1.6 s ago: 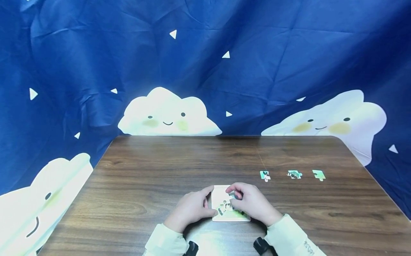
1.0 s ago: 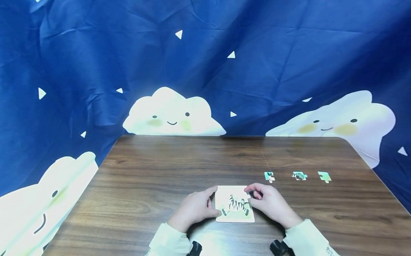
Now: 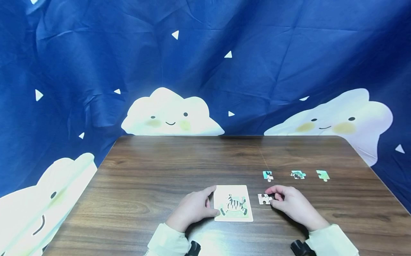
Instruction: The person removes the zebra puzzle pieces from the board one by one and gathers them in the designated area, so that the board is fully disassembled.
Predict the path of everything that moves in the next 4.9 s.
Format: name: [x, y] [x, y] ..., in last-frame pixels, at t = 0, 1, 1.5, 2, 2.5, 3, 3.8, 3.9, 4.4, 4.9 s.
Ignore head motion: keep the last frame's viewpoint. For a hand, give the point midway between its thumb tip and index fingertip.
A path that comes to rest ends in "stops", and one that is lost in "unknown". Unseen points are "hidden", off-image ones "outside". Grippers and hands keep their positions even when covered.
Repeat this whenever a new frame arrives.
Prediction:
pink and white puzzle piece: [265, 199] [275, 197] stops
right hand: [272, 197] [283, 195] [278, 191] [257, 193] [240, 199] [237, 201] [238, 202] [239, 202] [239, 197] [241, 196]

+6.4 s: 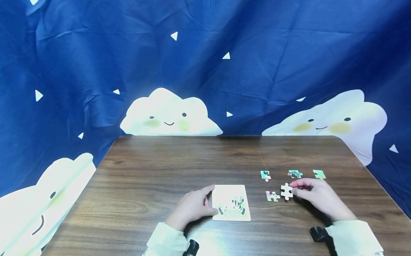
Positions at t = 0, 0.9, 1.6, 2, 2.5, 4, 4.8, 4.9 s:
black and white striped puzzle piece: [286, 191] [301, 196] stops
right hand: [294, 187] [307, 190] [306, 193] [303, 187] [290, 184] [247, 200] stops

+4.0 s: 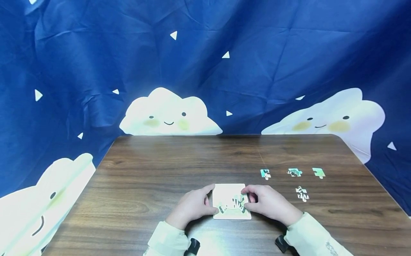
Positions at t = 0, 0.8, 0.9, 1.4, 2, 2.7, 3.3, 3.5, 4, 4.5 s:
green puzzle piece with zebra rump: [240, 200] [239, 199] [239, 199] [239, 201] [239, 202] [245, 202] [271, 193] [280, 191] [300, 189] [312, 190]
right hand: [248, 199] [249, 200] [249, 200] [249, 201] [247, 204] [256, 202] [278, 193] [288, 192] [309, 190] [319, 190]

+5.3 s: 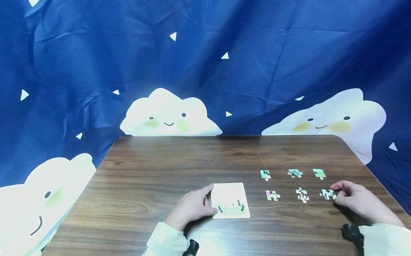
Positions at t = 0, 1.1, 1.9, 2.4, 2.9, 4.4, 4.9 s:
right hand: [337, 193] [322, 185] [283, 184] [260, 192] [240, 203] [231, 209] [231, 209]

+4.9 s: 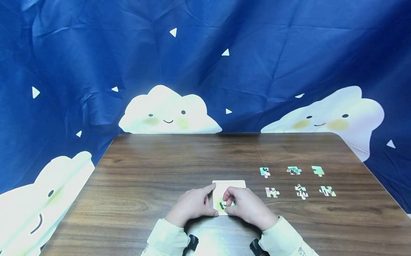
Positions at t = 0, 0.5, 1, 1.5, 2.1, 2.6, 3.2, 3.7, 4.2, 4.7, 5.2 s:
green corner puzzle piece with hoof: [222, 206] [224, 205] [225, 204] [232, 206] [245, 211] [258, 213] [275, 216] [278, 217] [278, 216] [278, 213] [278, 213]
right hand: [231, 206] [230, 206] [230, 205] [236, 208] [253, 213] [266, 215] [283, 217] [285, 219] [284, 215] [274, 211] [257, 208]

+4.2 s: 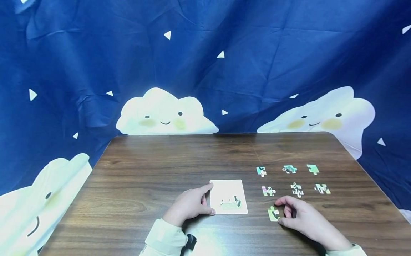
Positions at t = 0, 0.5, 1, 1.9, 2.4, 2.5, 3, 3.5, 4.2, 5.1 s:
right hand: [280, 213] [270, 209] [253, 207] [234, 203] [234, 204] stops

